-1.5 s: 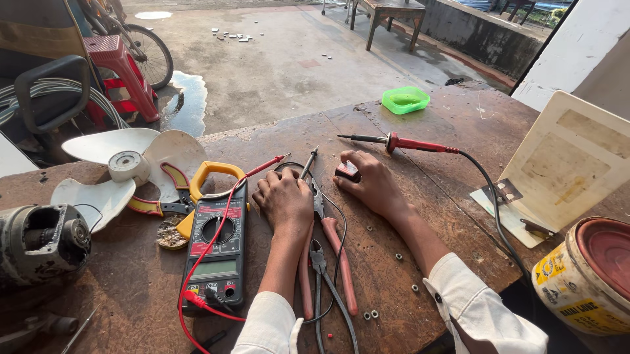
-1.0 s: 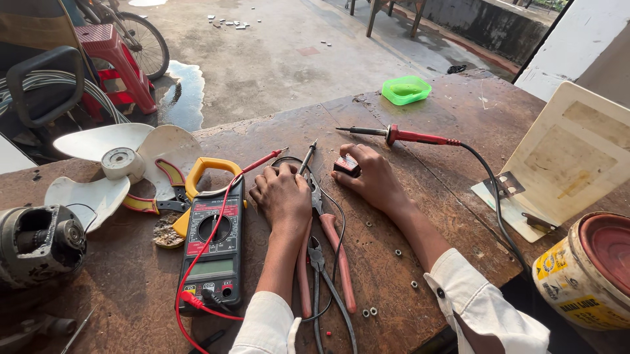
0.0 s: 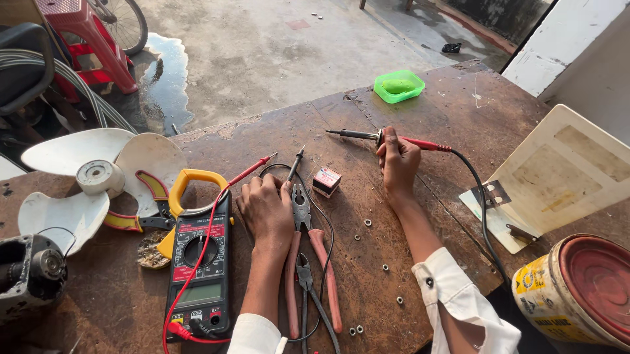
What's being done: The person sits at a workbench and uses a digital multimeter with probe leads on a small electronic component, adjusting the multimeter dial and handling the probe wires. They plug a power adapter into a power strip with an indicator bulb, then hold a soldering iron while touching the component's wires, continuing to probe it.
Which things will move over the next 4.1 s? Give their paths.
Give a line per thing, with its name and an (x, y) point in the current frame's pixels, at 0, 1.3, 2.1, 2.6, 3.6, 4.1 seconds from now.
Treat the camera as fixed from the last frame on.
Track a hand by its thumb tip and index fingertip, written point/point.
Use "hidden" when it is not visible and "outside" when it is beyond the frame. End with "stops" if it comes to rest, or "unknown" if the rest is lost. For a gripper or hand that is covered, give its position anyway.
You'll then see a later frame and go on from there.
small black box component with pink label: (326, 181) (315, 154) (311, 152) (314, 144) stops
clamp multimeter with yellow jaws: (200, 256) (200, 256) (200, 256) (200, 256) (184, 225) (188, 223)
black test probe: (295, 164) (295, 164) (290, 142) (290, 140) (279, 147) (279, 147)
left hand: (289, 182)/(280, 186) (282, 165)/(273, 164) (280, 158)/(272, 160) (278, 139)/(271, 141) (206, 179)/(191, 184) (205, 178)/(191, 184)
right hand: (394, 125)/(384, 153) (311, 170)/(320, 146) (314, 145)/(326, 149) (296, 168)/(309, 169) (221, 220)/(219, 203) (213, 217)/(228, 202)

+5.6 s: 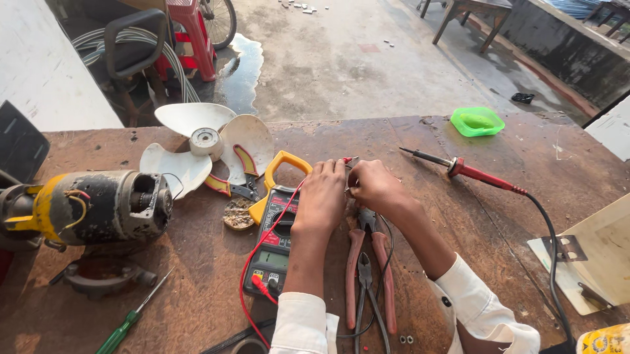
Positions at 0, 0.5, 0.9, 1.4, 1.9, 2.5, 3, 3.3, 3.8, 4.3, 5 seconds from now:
clamp multimeter with yellow jaws: (277, 228) (277, 228) (277, 228) (277, 228) (277, 228) (277, 228) (277, 228) (277, 228) (290, 231) stops
red test probe: (348, 160) (329, 151) (309, 136) (323, 146) (327, 147) (330, 145) (329, 144) (321, 141) (317, 156) stops
black test probe: hidden (353, 188) (350, 158) (340, 145) (348, 140) (354, 136) (359, 130) (342, 167) (357, 174) stops
left hand: (338, 179)/(339, 157) (308, 168)/(309, 160) (312, 164)/(298, 156) (323, 171)/(308, 165) (323, 176)/(310, 165) (324, 181)/(313, 162) (323, 180)/(311, 160) (312, 169)/(301, 160) (283, 176)/(262, 179) (277, 178)/(268, 182) (277, 177)/(267, 179)
right hand: (351, 191)/(352, 191) (367, 180)/(364, 177) (349, 171)/(354, 161) (344, 149)/(342, 151) (351, 145)/(351, 144) (356, 139)/(357, 137) (362, 131)/(361, 131) (349, 173)/(352, 174) (286, 227)/(296, 218) (288, 219)/(311, 223) (301, 227)/(286, 220)

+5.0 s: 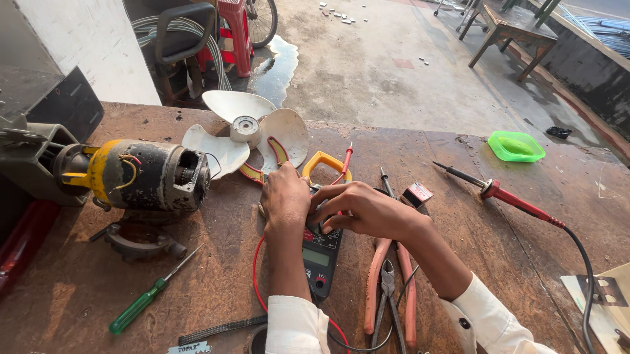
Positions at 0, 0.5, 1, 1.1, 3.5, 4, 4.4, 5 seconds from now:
left hand: (305, 177)/(294, 178) (304, 179)/(293, 180) (312, 166)/(298, 169) (316, 144)/(309, 167) (397, 186)/(403, 227) (393, 182)/(403, 225) (398, 186)/(405, 227) (521, 242)/(505, 291)
right hand: (325, 230)/(311, 221) (322, 230)/(317, 225) (380, 192)/(374, 172) (448, 153)/(441, 156) unknown

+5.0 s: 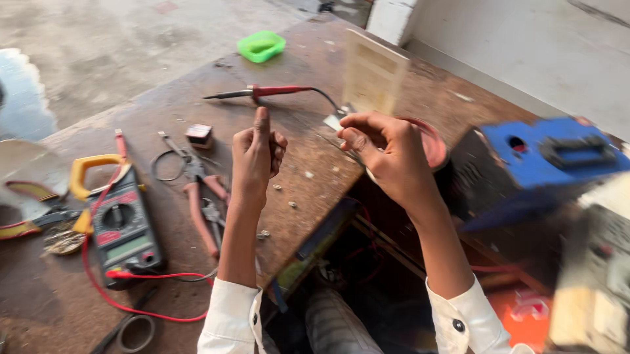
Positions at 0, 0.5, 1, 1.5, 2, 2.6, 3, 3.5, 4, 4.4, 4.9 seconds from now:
left hand: (258, 114)/(280, 149) (608, 292)/(581, 296) (577, 304)/(537, 261) (583, 313)/(537, 262) (588, 312)/(543, 259) (596, 331)/(543, 266) (478, 251)/(464, 217) (92, 209)/(67, 200) (78, 193)/(72, 176) (74, 206)/(68, 185) (38, 207)/(25, 194)
right hand: (343, 133)/(341, 125) outside (620, 306)/outside (618, 301)/outside (617, 297)/(628, 272) (599, 281)/(624, 264) (461, 215)/(461, 191) (217, 179)/(210, 169) (77, 198)/(70, 191) (76, 204)/(69, 197) (85, 221)/(68, 214)

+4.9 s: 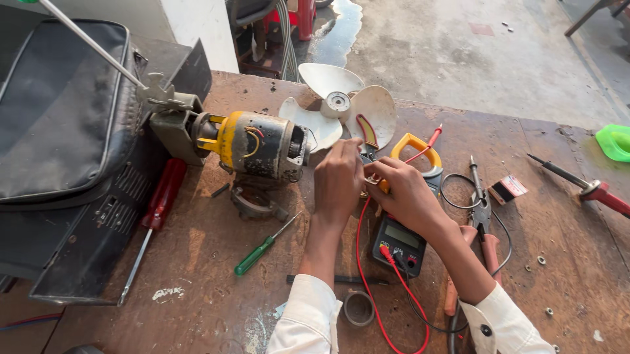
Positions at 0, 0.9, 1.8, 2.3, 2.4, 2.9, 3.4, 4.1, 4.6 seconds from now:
left hand: (358, 153)/(361, 139) (375, 150)/(371, 151) (411, 169)/(401, 163) (405, 170)/(401, 158) (412, 170)/(409, 157) (496, 193)/(491, 185) (469, 178)/(470, 175) (456, 167)/(456, 161) (471, 184)/(462, 167)
right hand: (369, 186)/(366, 172) (370, 164)/(372, 134) (416, 194)/(414, 177) (412, 193)/(411, 177) (422, 187)/(422, 172) (554, 168)/(543, 202) (485, 170)/(485, 192) (480, 207)/(484, 219) (491, 210)/(488, 212)

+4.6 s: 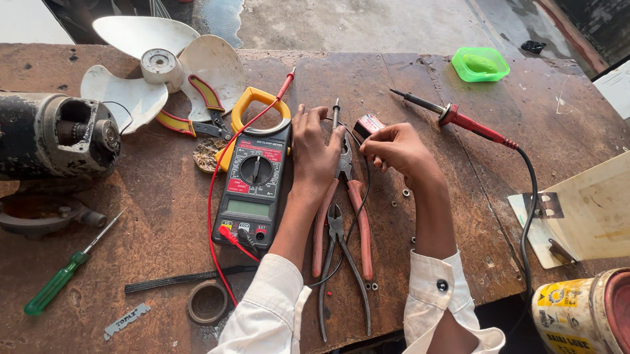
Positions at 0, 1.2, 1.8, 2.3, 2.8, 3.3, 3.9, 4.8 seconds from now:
black test probe: (336, 115) (361, 76) (372, 86) (369, 91) (343, 91) (324, 84) (316, 64) (332, 65)
pink-handled pliers: (344, 199) (344, 199) (344, 199) (344, 199) (344, 199) (342, 200) (330, 186) (321, 163)
left hand: (337, 128)/(325, 112) (344, 126)/(340, 121) (342, 123)/(335, 119) (346, 126)/(334, 109) (335, 119)/(331, 117) (319, 113)/(317, 112) (309, 105)/(325, 102) (330, 106)/(342, 101)
right hand: (364, 151)/(363, 153) (347, 107)/(353, 100) (356, 109)/(354, 101) (355, 112)/(352, 105) (365, 115)/(377, 131) (337, 191)/(366, 183) (326, 160)/(338, 149) (342, 141)/(339, 131)

